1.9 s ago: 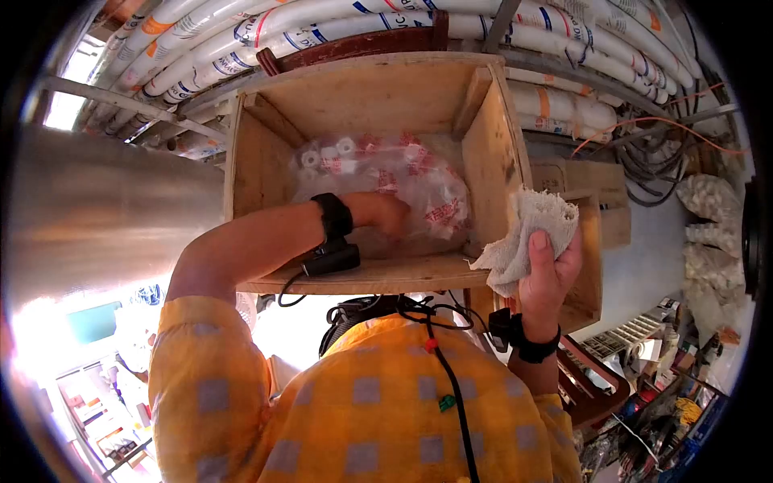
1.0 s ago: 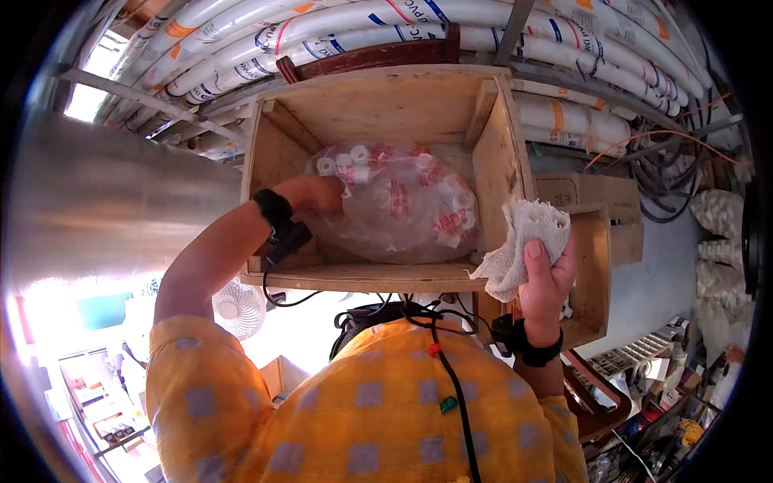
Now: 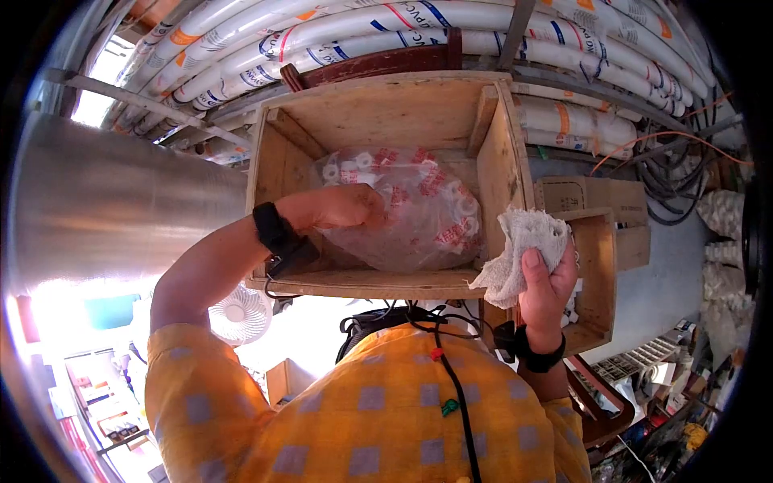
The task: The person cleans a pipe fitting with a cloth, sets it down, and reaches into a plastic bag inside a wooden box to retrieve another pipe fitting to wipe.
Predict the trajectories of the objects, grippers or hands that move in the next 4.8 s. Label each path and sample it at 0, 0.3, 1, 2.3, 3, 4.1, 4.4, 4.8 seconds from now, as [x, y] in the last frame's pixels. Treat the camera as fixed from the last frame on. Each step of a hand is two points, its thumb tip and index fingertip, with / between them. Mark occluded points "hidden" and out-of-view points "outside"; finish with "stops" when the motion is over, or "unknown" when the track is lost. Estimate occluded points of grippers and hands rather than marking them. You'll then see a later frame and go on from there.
off-white cloth rag: [522, 252] [483, 261] [358, 286] [391, 316] [383, 309] [356, 315] [434, 270] [444, 264]
white PVC pipe fitting: hidden hidden hidden hidden hidden hidden [367, 220] [251, 221]
clear plastic bag with red print: [399, 209] [396, 210] [367, 208] [402, 212] [397, 206] [399, 203] [354, 183] [354, 183]
left hand: [380, 228]/[373, 234] [378, 243]/[385, 240] [327, 291]/[340, 289] [335, 218]/[336, 211] [352, 264]/[349, 261] [356, 223]/[361, 216] [370, 227]/[377, 219] [230, 224]/[259, 180]
right hand: [532, 250]/[534, 226] [478, 273]/[490, 221] [375, 298]/[361, 269] [382, 335]/[380, 326] [371, 325]/[363, 310] [376, 316]/[366, 293] [433, 275]/[438, 234] [454, 253]/[451, 223]

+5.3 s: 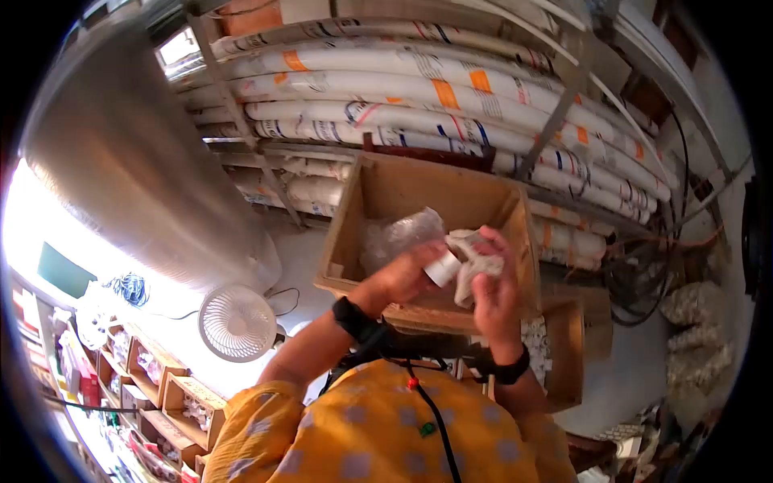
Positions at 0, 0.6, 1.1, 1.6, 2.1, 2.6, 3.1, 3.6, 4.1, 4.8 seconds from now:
off-white cloth rag: [473, 263] [453, 270] [476, 263] [468, 262] [468, 263] [476, 266] stops
white PVC pipe fitting: [442, 268] [450, 270] [457, 272] [456, 269] [455, 266] [455, 263] [459, 267] [456, 264] [462, 265] [456, 268]
left hand: [437, 246]/[453, 249] [446, 249]/[458, 248] [461, 260]/[468, 256] [453, 253]/[460, 264] [446, 259]/[455, 251] [460, 277]/[461, 252] [462, 276]/[464, 257] [463, 279]/[460, 255] [462, 283]/[460, 258] [461, 286]/[463, 256]
right hand: [474, 272]/[481, 240] [454, 271]/[455, 261] [480, 262]/[475, 255] [465, 263]/[468, 254] [464, 264]/[466, 254] [475, 263]/[473, 253] [478, 262]/[474, 252] [470, 267]/[476, 251] [480, 264]/[477, 253] [469, 267]/[475, 252]

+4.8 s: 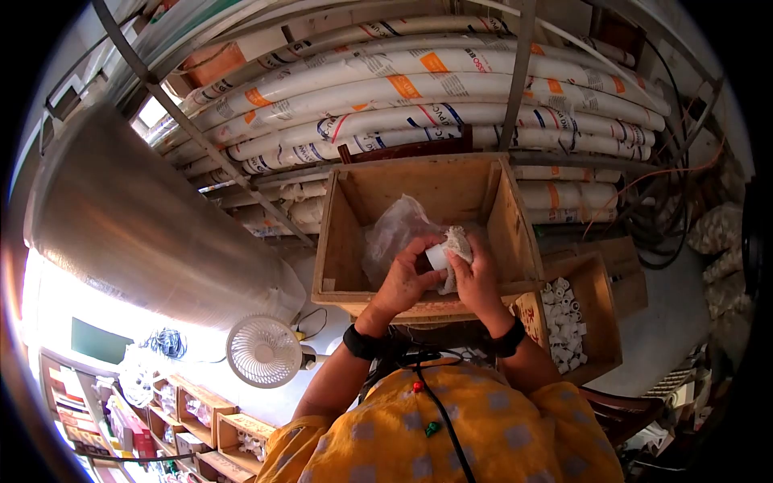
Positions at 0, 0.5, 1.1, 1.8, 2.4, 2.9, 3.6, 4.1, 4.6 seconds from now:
off-white cloth rag: [455, 251] [462, 243] [461, 239] [455, 241] [452, 241] [457, 242] [439, 254] [442, 256] [449, 253]
right hand: [449, 251]/[454, 235] [454, 248]/[460, 233] [461, 244]/[461, 231] [451, 246]/[452, 230] [451, 247]/[451, 234] [459, 247]/[459, 230] [442, 269]/[440, 238] [440, 252]/[445, 242] [460, 243]/[455, 238]

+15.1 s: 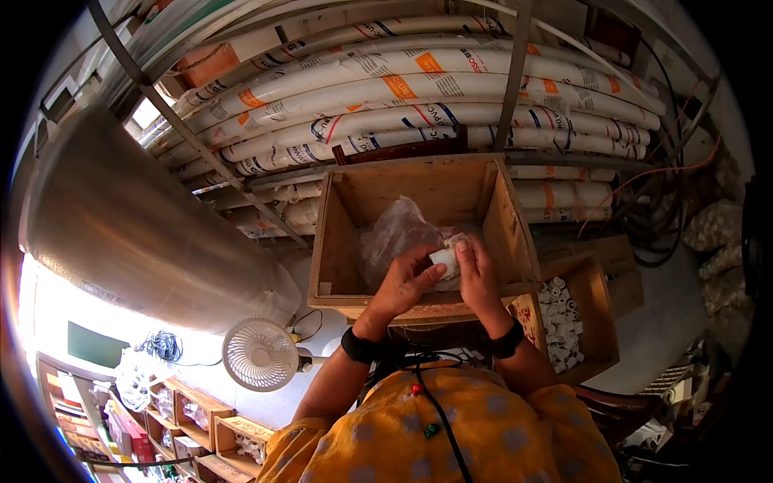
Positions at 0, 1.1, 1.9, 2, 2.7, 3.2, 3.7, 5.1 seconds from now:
off-white cloth rag: [454, 255] [455, 254] [457, 244] [461, 242] [421, 259] [430, 261] [438, 266] [439, 262]
left hand: [445, 266]/[444, 252] [438, 276]/[438, 250] [435, 263]/[432, 246] [434, 261]/[431, 241] [439, 273]/[441, 247] [434, 265]/[437, 241] [438, 271]/[439, 245] [433, 268]/[433, 242]
right hand: [460, 244]/[454, 237] [453, 246]/[451, 239] [468, 249]/[456, 236] [476, 252]/[461, 236] [421, 290]/[415, 252] [435, 252]/[437, 236] [449, 248]/[448, 244] [445, 248]/[445, 245]

